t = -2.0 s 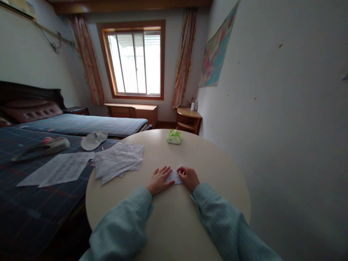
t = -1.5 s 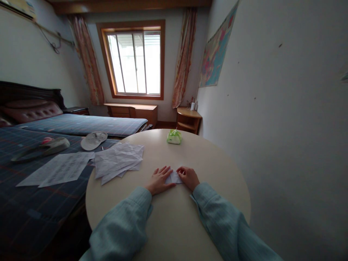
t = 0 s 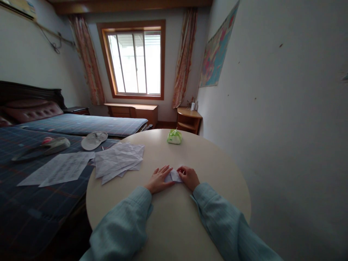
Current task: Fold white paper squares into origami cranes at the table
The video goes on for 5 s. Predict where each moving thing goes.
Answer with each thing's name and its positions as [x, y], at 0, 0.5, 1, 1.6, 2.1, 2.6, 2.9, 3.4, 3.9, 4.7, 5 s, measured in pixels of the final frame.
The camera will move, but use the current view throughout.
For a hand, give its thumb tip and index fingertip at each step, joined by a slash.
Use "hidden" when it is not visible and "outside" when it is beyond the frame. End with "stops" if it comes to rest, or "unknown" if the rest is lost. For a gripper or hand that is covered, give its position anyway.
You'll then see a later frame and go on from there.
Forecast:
folded white paper square: [174, 176] [174, 172] [171, 172] [172, 167] [174, 170] [173, 177] [173, 178] [171, 175] [172, 175] [174, 176] [175, 175]
right hand: [180, 172]/[176, 173] [179, 169]/[177, 170] [174, 172]/[173, 170] [173, 173]/[176, 161] [174, 172]/[174, 166] [178, 168]/[177, 162] [179, 166]/[177, 165] [177, 170]/[174, 167] [180, 171]/[177, 166] [183, 169]/[179, 167] [183, 167]/[180, 167]

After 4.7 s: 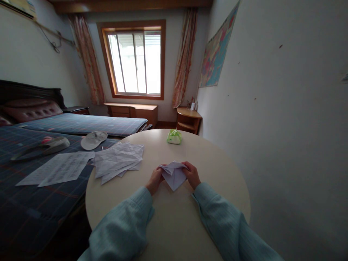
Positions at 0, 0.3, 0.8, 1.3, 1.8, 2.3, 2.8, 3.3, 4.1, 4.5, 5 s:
folded white paper square: [174, 175] [176, 175] [174, 177] [173, 175] [175, 182] [175, 182] [168, 171] [169, 172] stops
left hand: [166, 169]/[169, 166] [169, 171]/[172, 168] [165, 167]/[170, 165] [170, 168]/[170, 164] [173, 175]/[175, 171] [171, 168]/[173, 171] [159, 162]/[162, 161] [160, 165]/[157, 158] [176, 184]/[176, 171] [172, 173]/[173, 173] [169, 169]/[171, 169]
right hand: [183, 169]/[179, 167] [184, 167]/[180, 167] [181, 165]/[179, 163] [179, 170]/[181, 160] [176, 170]/[176, 170] [180, 166]/[177, 167] [178, 168]/[178, 164] [181, 167]/[179, 164] [181, 171]/[178, 166] [177, 169]/[175, 171] [178, 174]/[175, 173]

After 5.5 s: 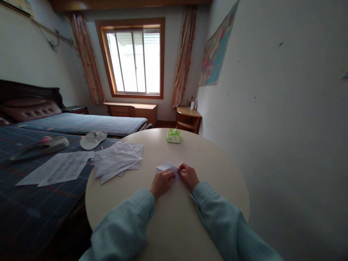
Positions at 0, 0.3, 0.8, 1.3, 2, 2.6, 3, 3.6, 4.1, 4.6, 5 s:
left hand: [170, 177]/[175, 179] [169, 177]/[175, 172] [170, 175]/[172, 169] [170, 177]/[166, 159] [170, 178]/[174, 169] [170, 177]/[174, 172] [171, 177]/[174, 173] [172, 178]/[174, 175] [174, 179]/[175, 174] stops

